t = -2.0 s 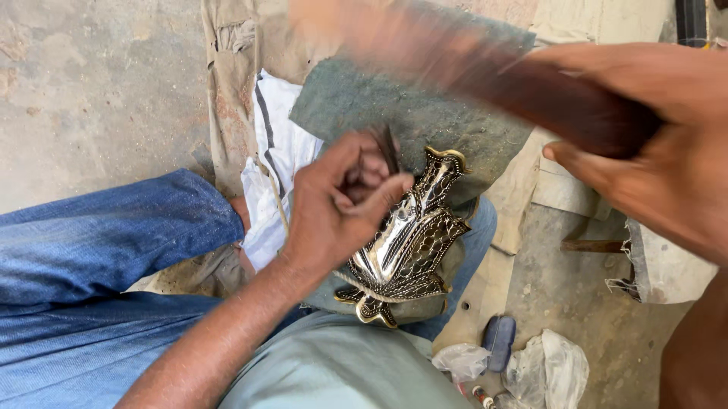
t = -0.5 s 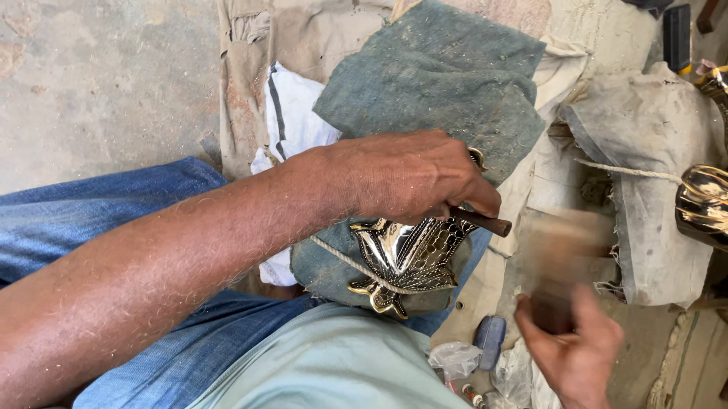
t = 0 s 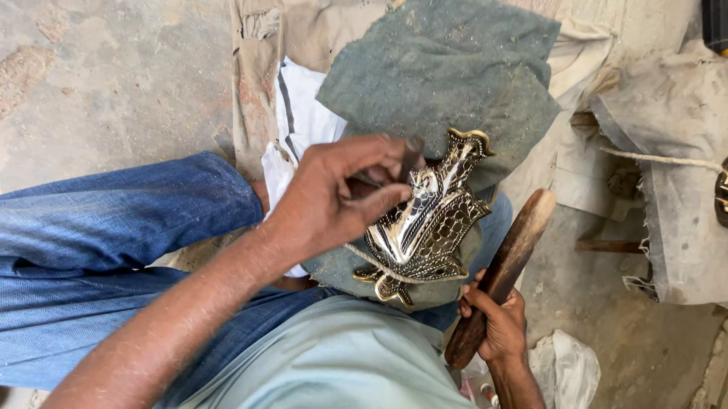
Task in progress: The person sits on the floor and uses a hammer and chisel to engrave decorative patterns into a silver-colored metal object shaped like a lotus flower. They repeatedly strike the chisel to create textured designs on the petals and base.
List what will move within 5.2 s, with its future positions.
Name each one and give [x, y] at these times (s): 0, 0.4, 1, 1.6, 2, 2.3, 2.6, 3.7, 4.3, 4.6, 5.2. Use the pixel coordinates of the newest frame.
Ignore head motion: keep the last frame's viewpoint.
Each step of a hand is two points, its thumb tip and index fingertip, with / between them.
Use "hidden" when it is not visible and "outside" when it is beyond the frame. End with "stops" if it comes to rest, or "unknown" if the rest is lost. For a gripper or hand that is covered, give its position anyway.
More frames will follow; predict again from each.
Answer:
wooden mallet stick: [503, 276] [603, 252] [662, 227] [695, 142] [496, 120] [618, 134] [647, 234] [607, 224] [535, 93] [487, 134] [485, 118]
small metal chisel: [407, 165] [442, 180] [460, 197] [392, 176] [401, 176] [429, 187] [459, 214] [445, 194] [403, 177] [389, 176] [381, 178]
left hand: [409, 192]/[417, 154] [429, 212]/[448, 164] [443, 217]/[474, 174] [410, 205]/[395, 177] [409, 207]/[397, 165] [425, 218]/[430, 170] [436, 235]/[474, 201] [432, 217]/[464, 173] [408, 209]/[403, 160] [401, 206]/[384, 167] [398, 207]/[379, 172]
right hand: [469, 288]/[480, 275] [518, 305]/[546, 263] [573, 253]/[596, 240] [603, 202]/[642, 164] [602, 171]/[570, 110] [600, 219]/[601, 181] [577, 272]/[591, 254] [582, 262]/[606, 242] [628, 201]/[579, 136] [600, 152]/[552, 96] [611, 172]/[575, 103]

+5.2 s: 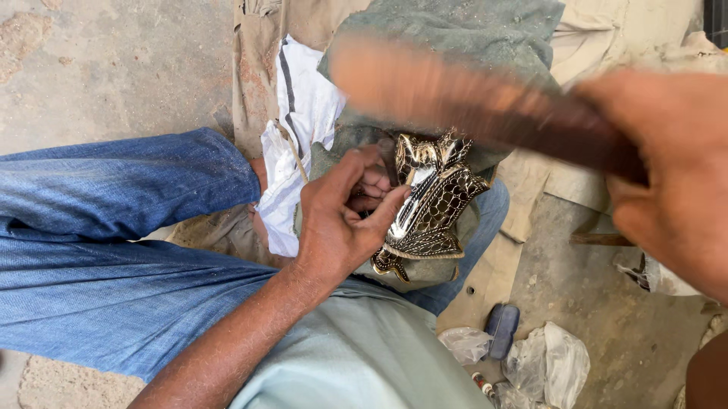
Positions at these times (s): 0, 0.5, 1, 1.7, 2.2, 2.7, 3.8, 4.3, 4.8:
wooden mallet stick: [495, 105] [559, 170] [606, 275] [645, 204] [619, 124] [620, 86] [672, 232] [606, 223] [606, 327]
small metal chisel: [389, 162] [444, 181] [466, 222] [443, 160] [447, 167] [418, 163] [444, 174] [461, 197] [464, 230]
left hand: [405, 192]/[387, 157] [432, 205]/[451, 163] [437, 218]/[488, 208] [431, 191]/[452, 147] [432, 194]/[451, 150] [419, 196]/[419, 149] [429, 198]/[451, 152] [436, 207]/[478, 181] [437, 222]/[480, 222]
right hand: [616, 159]/[584, 89] [595, 228]/[595, 202] [544, 273]/[558, 267] [553, 251]/[572, 238] [592, 197]/[603, 166] [576, 151]/[584, 103] [633, 220]/[663, 199] [557, 288]/[577, 268] [525, 301]/[549, 299]

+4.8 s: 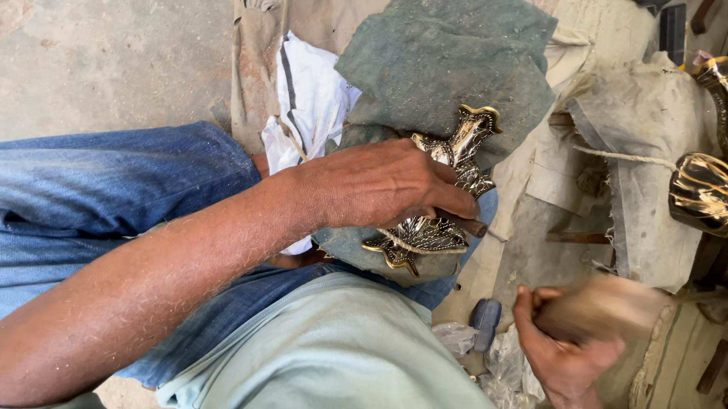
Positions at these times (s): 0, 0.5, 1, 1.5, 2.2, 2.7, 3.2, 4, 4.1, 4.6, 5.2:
wooden mallet stick: [591, 312] [614, 300] [614, 239] [560, 134] [522, 141] [452, 297] hidden hidden hidden [493, 235] [562, 295]
small metal chisel: [460, 220] [461, 183] [451, 189] [435, 161] [390, 155] [340, 179] [370, 182] [350, 181] [379, 181] [469, 182] [482, 216]
engraved lotus-shaped metal vase: [439, 195] [439, 195] [439, 195] [439, 195] [439, 195] [439, 195] [454, 201] [434, 196] stops
left hand: [433, 213]/[474, 212] [441, 200]/[475, 169] [432, 202]/[470, 176] [421, 184]/[440, 138] [388, 180]/[385, 133] [347, 209]/[341, 171] [366, 213]/[363, 175] [365, 211]/[361, 191] [386, 210]/[388, 183] [447, 206]/[476, 173] [458, 209]/[498, 210]
right hand: [514, 291]/[537, 288] [527, 312]/[549, 284] [530, 271]/[549, 258] [574, 211]/[593, 198] [558, 210]/[570, 173] [455, 256]/[467, 240] [445, 246]/[456, 228] [433, 189]/[434, 182] [415, 181]/[417, 180] [472, 238]/[478, 223] [496, 290]/[516, 282]

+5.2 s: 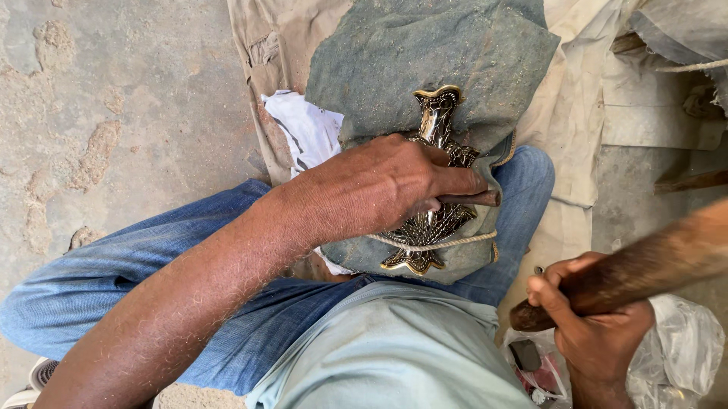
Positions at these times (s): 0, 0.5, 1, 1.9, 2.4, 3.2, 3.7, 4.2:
wooden mallet stick: [631, 273] [639, 221] [638, 224] [578, 235] [540, 207] [642, 184] [658, 157] [648, 31]
small metal chisel: [466, 199] [454, 196] [444, 191] [376, 151] [350, 144] [433, 133] [448, 151] [398, 130]
left hand: [436, 197]/[484, 189] [433, 209]/[470, 184] [421, 206]/[462, 180] [378, 182]/[380, 137] [369, 155]/[358, 131] [424, 166]/[443, 116] [433, 171]/[462, 132] [406, 164]/[399, 115]
right hand: [542, 276]/[566, 264] [543, 264]/[566, 250] [552, 268]/[576, 259] [522, 269]/[535, 256] [467, 252]/[479, 234] [550, 262]/[589, 197] [593, 225]/[627, 180] [655, 162]/[634, 144]

